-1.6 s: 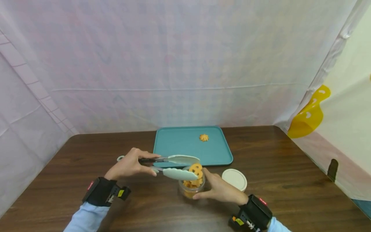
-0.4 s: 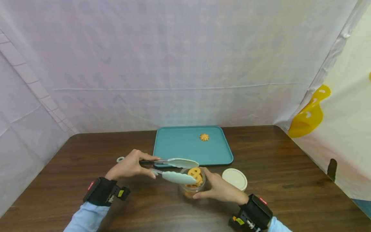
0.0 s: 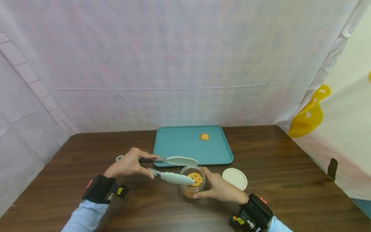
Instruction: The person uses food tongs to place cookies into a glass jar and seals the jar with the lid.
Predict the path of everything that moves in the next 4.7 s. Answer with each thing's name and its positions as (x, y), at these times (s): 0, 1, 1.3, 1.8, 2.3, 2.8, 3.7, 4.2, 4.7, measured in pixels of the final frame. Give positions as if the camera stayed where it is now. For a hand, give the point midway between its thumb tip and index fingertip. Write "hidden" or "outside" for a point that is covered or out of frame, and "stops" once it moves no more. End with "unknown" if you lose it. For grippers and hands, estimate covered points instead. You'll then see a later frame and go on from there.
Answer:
metal tongs with mint-green tips: (159, 165) (164, 150) (167, 147) (171, 145) (174, 144) (178, 143) (180, 141) (178, 142) (172, 144)
left hand: (156, 167) (166, 151) (168, 148) (172, 144) (176, 144) (181, 143) (182, 142) (180, 143) (174, 144)

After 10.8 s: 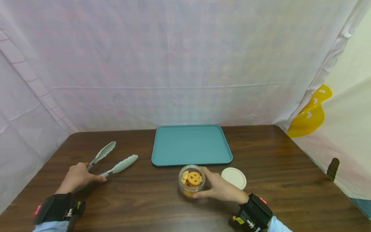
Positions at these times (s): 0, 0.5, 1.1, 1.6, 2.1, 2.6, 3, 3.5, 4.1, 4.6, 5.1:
round white jar lid: (234, 179) (234, 179) (234, 179) (234, 179) (234, 179) (234, 179) (232, 179) (232, 178) (219, 167) (192, 171) (192, 171)
left hand: (98, 175) (98, 178) (104, 164) (158, 167) (186, 175) (191, 178) (191, 176) stops

